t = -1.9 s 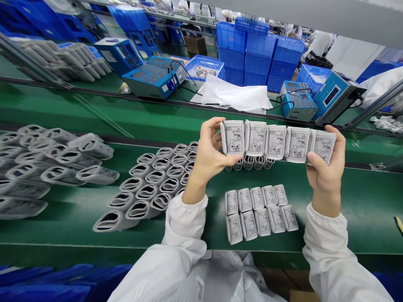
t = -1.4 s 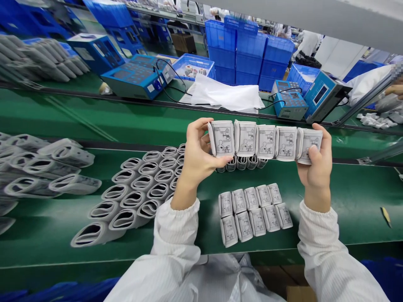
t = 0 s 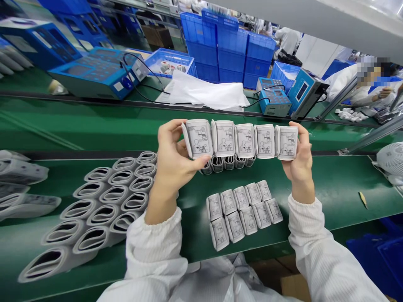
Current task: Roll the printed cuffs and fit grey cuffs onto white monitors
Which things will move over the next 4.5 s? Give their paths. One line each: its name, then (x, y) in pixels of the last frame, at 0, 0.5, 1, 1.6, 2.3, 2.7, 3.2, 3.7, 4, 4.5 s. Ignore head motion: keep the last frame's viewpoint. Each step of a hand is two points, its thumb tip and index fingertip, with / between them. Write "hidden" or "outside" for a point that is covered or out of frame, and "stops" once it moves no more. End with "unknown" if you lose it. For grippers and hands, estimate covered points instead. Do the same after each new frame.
row of five rolled printed grey cuffs: (245, 140) (228, 177) stops
row of five rolled printed grey cuffs: (241, 197) (241, 197) (248, 174) (259, 155) (258, 154) (257, 154) (256, 155) stops
left hand: (211, 159)/(185, 123) (204, 193)/(204, 188) (212, 173)/(213, 174) (206, 142)/(214, 149) (202, 141)/(206, 149) (193, 141)/(197, 149) (193, 141)/(198, 148) (191, 141)/(196, 147) (189, 142)/(196, 147) (192, 140)/(196, 148)
right hand: (300, 144)/(289, 124) (261, 173)/(264, 164) (281, 161)/(285, 161) (306, 146)/(309, 144) (307, 148)/(309, 146) (306, 147)/(307, 146) (304, 147)/(306, 148) (303, 147)/(307, 148) (303, 146)/(306, 147) (311, 142)/(302, 148)

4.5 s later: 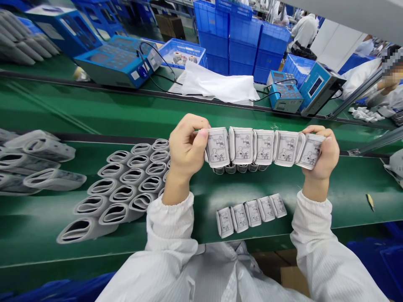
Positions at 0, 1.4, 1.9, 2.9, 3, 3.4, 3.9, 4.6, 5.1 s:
row of five rolled printed grey cuffs: (264, 147) (246, 178) (237, 180) stops
row of five rolled printed grey cuffs: (253, 213) (253, 213) (251, 210) (240, 183) (238, 183) (235, 185) (235, 185) (236, 187) (239, 200)
left hand: (207, 129)/(210, 137) (220, 184)/(214, 185) (225, 226)/(225, 202) (215, 195)/(201, 161) (215, 194)/(201, 161) (212, 195)/(196, 162) (208, 196)/(187, 164) (202, 196)/(184, 165) (209, 211)/(163, 178)
right hand: (325, 138)/(314, 144) (275, 170)/(279, 170) (276, 196)/(278, 197) (291, 150)/(299, 149) (291, 150)/(298, 149) (289, 150)/(297, 149) (289, 151)/(297, 151) (288, 152)/(294, 153) (300, 159)/(304, 161)

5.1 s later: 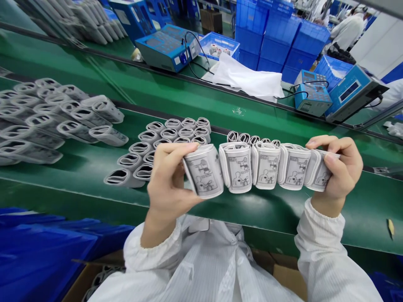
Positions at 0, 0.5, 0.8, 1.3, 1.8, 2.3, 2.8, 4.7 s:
row of five rolled printed grey cuffs: (266, 166) (266, 170) (262, 174) (257, 175) (250, 170) (249, 173) (250, 174) (250, 190)
left hand: (224, 185)/(196, 142) (223, 191)/(203, 153) (237, 198)/(236, 163) (252, 175)/(251, 174) (245, 152)/(245, 163) (244, 153)/(244, 163) (241, 154)/(242, 164) (243, 185)/(229, 160)
right hand: (324, 154)/(328, 158) (320, 153)/(326, 158) (294, 155)/(301, 159) (293, 149)/(300, 152) (291, 143)/(298, 146) (292, 149)/(298, 152) (293, 152)/(300, 155) unknown

